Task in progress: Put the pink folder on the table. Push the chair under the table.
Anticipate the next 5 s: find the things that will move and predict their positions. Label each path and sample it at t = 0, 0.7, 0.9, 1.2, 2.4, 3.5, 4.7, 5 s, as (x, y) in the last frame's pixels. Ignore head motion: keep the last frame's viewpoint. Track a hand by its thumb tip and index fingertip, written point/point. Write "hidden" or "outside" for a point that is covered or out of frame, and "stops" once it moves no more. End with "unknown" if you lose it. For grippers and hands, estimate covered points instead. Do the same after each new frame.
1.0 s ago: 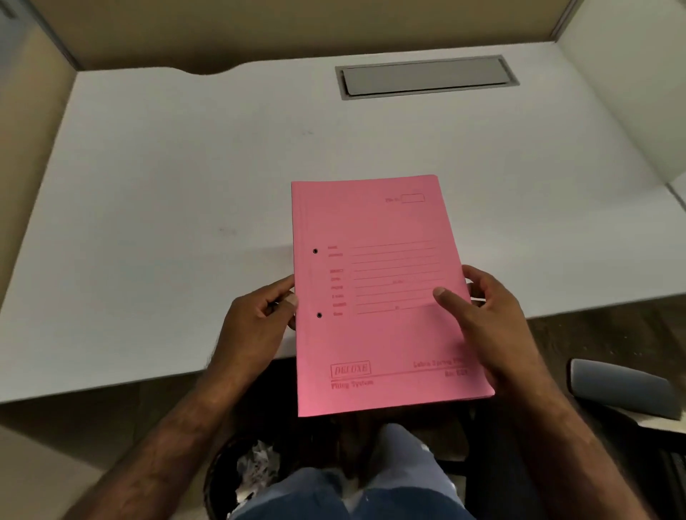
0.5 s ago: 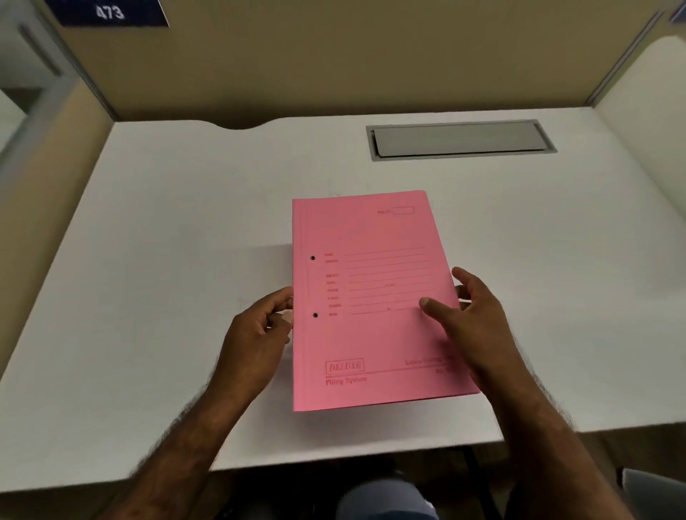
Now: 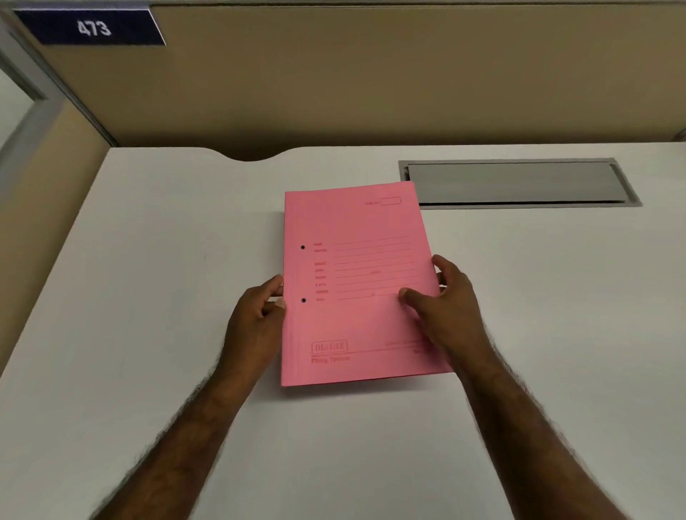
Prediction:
pink folder: (359, 277) (350, 207) stops
left hand: (278, 303)/(292, 273) (290, 215)/(289, 202) (293, 209)/(298, 212) (294, 229)/(273, 214) (263, 518)/(240, 466) outside unknown
right hand: (404, 288)/(433, 254) (383, 214)/(401, 199) (384, 212)/(406, 197) (391, 228)/(416, 215) outside/(430, 482) outside unknown

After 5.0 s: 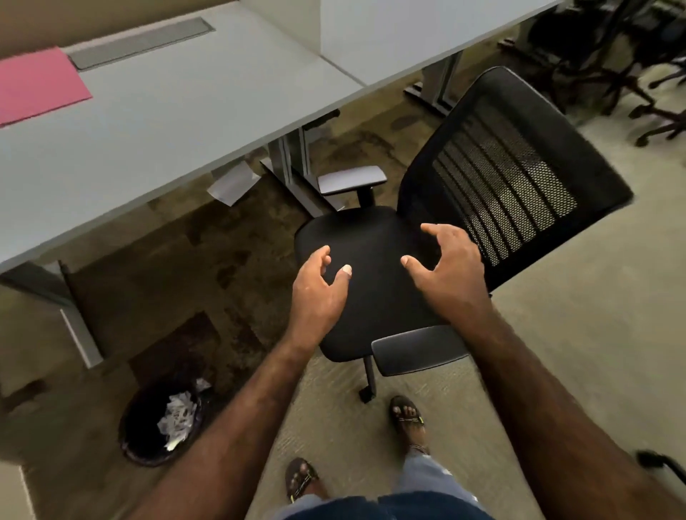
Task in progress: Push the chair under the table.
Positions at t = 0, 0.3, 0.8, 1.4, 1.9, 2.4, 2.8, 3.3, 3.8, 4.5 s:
black mesh-back office chair: (423, 249) (423, 249) (423, 249) (489, 205) (473, 203) (433, 207) (392, 196) (334, 177) (264, 164) (238, 157)
left hand: (346, 266)/(324, 244) (430, 233)/(408, 213) (548, 215)/(511, 190) (572, 237)/(549, 188) (550, 239)/(528, 191) (477, 248)/(469, 206) (403, 229)/(385, 206) (327, 169)/(307, 157) (234, 148)/(224, 137) (198, 130)/(191, 122)
right hand: (405, 258)/(424, 227) (478, 220)/(494, 190) (546, 168)/(555, 138) (557, 163)/(558, 128) (529, 159)/(533, 127) (464, 167)/(463, 145) (423, 139)/(410, 139) (341, 126)/(341, 119) (271, 114)/(281, 105) (236, 106)/(249, 102)

